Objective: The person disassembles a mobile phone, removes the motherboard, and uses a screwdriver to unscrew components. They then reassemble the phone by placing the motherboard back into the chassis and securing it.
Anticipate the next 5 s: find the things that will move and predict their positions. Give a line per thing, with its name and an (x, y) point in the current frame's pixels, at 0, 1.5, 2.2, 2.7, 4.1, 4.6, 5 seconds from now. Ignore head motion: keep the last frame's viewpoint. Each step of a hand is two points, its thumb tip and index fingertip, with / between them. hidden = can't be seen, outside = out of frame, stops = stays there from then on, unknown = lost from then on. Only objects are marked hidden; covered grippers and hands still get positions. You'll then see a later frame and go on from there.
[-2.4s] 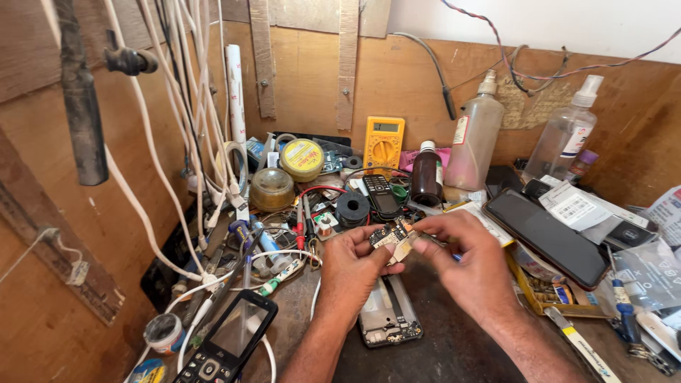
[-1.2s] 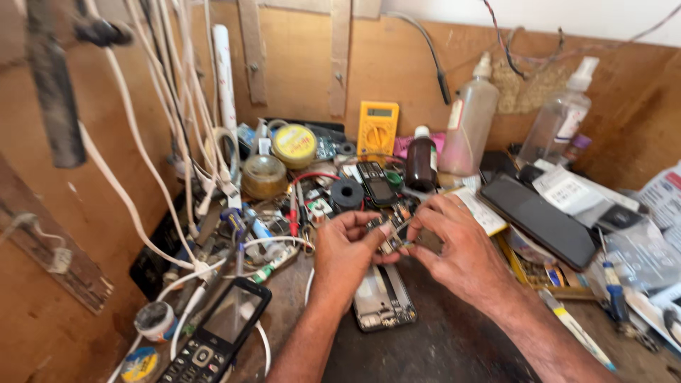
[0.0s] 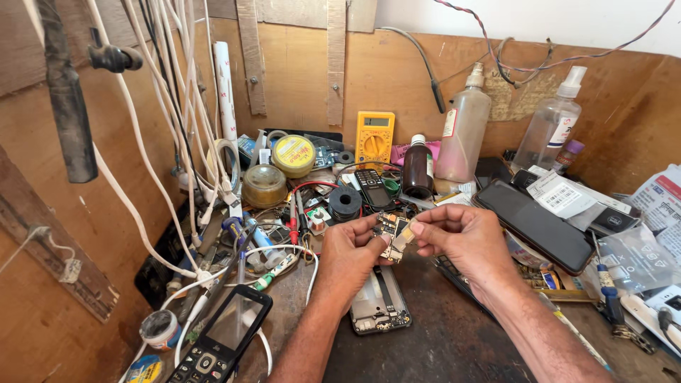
left hand: (389, 236)/(385, 215) (400, 246)/(394, 218) (398, 247)/(391, 215) (397, 251)/(394, 221) (383, 231)/(386, 223) (384, 236)/(385, 225) (383, 227)/(388, 229)
right hand: (417, 226)/(415, 222) (407, 232)/(411, 227) (415, 224)/(416, 215) (406, 229)/(408, 232) (414, 255)/(411, 234) (410, 259)/(406, 244) (398, 262)/(397, 244)

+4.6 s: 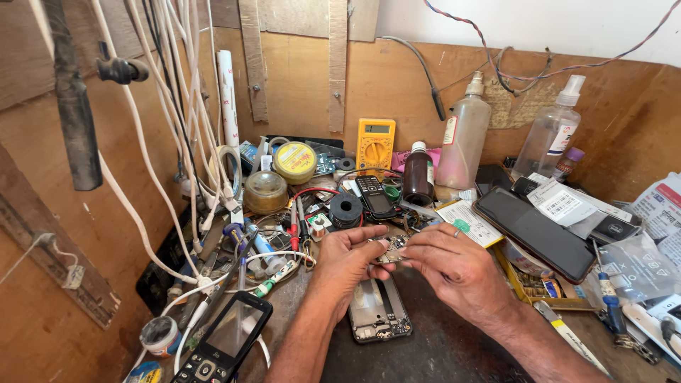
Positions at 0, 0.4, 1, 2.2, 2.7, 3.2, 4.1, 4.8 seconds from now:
left hand: (385, 243)/(386, 231) (383, 234)/(389, 236) (388, 237)/(392, 241) (381, 225)/(390, 240) (366, 220)/(381, 213) (371, 226)/(387, 219) (377, 227)/(390, 231) (374, 226)/(384, 217)
right hand: (410, 266)/(406, 251) (398, 269)/(397, 251) (397, 274)/(401, 266) (414, 267)/(414, 250) (398, 254)/(396, 239) (395, 237)/(391, 230) (384, 226)/(381, 231) (383, 252)/(387, 226)

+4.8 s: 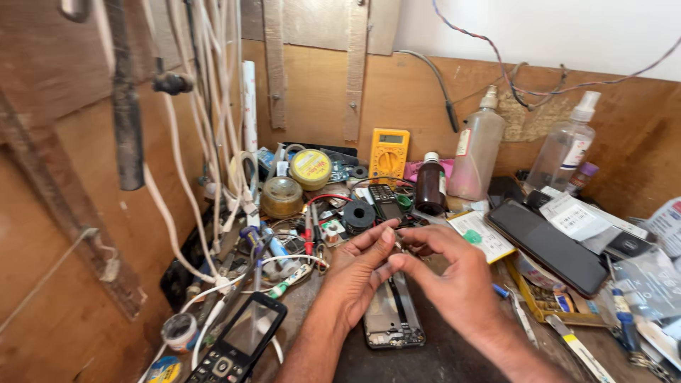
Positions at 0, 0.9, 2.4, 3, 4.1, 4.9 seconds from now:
phone motherboard: (400, 246) (397, 241) (401, 240) (398, 245) (400, 246) (414, 246)
left hand: (387, 233)/(397, 225) (386, 233)/(391, 224) (376, 229)/(389, 217) (388, 244)/(382, 224) (389, 248)/(385, 227) (394, 254)/(403, 252)
right hand: (396, 259)/(401, 234) (400, 252)/(400, 241) (422, 264)/(421, 251) (418, 259)/(415, 251) (416, 264)/(420, 241) (436, 250)/(430, 240)

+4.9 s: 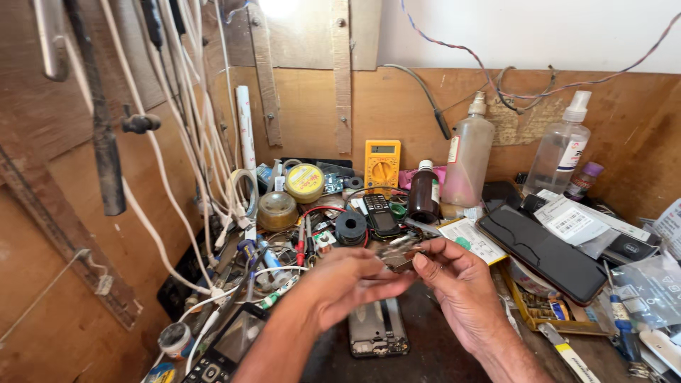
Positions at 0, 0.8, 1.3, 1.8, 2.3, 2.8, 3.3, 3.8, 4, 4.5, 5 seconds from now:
phone motherboard: (400, 255) (428, 254) (427, 253) (450, 241) (413, 266) (390, 265) (399, 258) (374, 275) stops
open smartphone chassis: (377, 321) (369, 317) (372, 323) (372, 323) (372, 323) (372, 323) (371, 309) (368, 310) (369, 311) (372, 315) (375, 319)
left hand: (381, 264)/(391, 261) (370, 299)/(350, 260) (391, 280)/(382, 276) (389, 226)/(398, 209) (397, 266)/(391, 249) (378, 259)/(368, 248) (398, 331)/(356, 271) (392, 330)/(342, 262) (392, 333)/(342, 265) (388, 332)/(366, 285) (388, 335)/(384, 296)
right hand: (420, 258)/(416, 248) (449, 248)/(444, 248) (448, 251)/(444, 247) (474, 240)/(469, 231) (440, 248)/(435, 238) (413, 279)/(411, 265) (414, 272)/(415, 258) (394, 284)/(393, 271) (392, 288)/(390, 273) stops

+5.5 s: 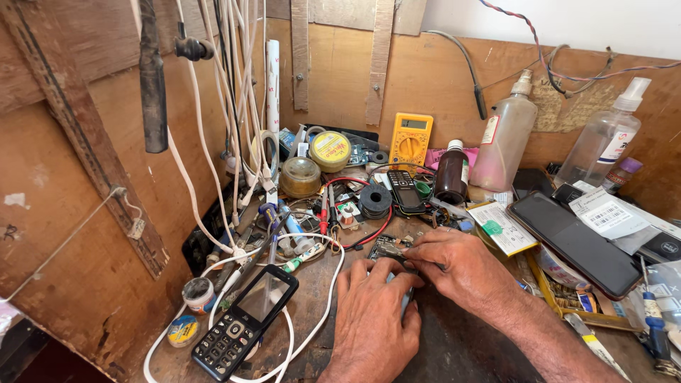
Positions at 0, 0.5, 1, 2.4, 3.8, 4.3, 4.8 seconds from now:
open smartphone chassis: (394, 289) (379, 271) (378, 270) (373, 267) stops
left hand: (411, 312)/(416, 287) (410, 317)/(418, 295) (409, 318)/(413, 301) stops
right hand: (414, 267)/(408, 253) (427, 280)/(406, 261) (426, 285)/(405, 258) (420, 284)/(402, 251) (420, 291)/(402, 263) stops

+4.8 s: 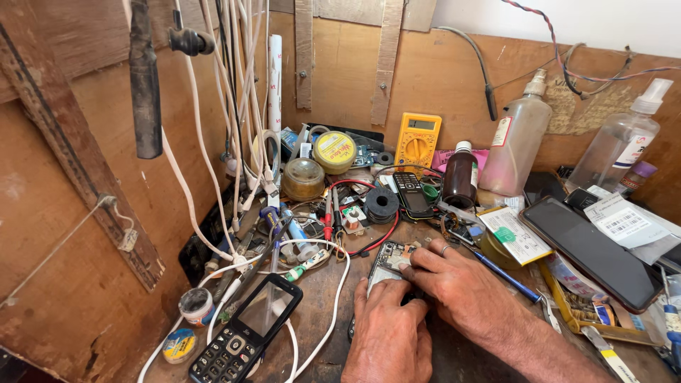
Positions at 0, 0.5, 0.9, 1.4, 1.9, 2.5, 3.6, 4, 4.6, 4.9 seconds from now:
phone motherboard: (398, 257) (397, 257) (397, 258) (398, 257) (412, 263) (412, 263) (412, 263) (412, 263) (413, 260) (416, 258)
open smartphone chassis: (383, 279) (385, 281) (385, 279) (384, 273) (426, 307) (426, 307) (426, 307) (426, 307) (423, 305) (412, 300)
left hand: (418, 335)/(421, 315) (418, 335)/(421, 316) (418, 335)/(422, 314) (420, 340)/(423, 310) (420, 332)/(431, 293) (407, 284)/(397, 280) (419, 258)/(418, 234) (408, 236)/(405, 224) (424, 315)/(366, 254) (404, 282)/(379, 257)
right hand: (428, 302)/(405, 272) (426, 302)/(409, 275) (429, 303)/(403, 270) (435, 300)/(409, 268) (449, 265)/(445, 251) (451, 269)/(447, 256) (439, 286)/(435, 271) (458, 288)/(463, 300) (467, 298)/(476, 278) (489, 286)/(492, 277)

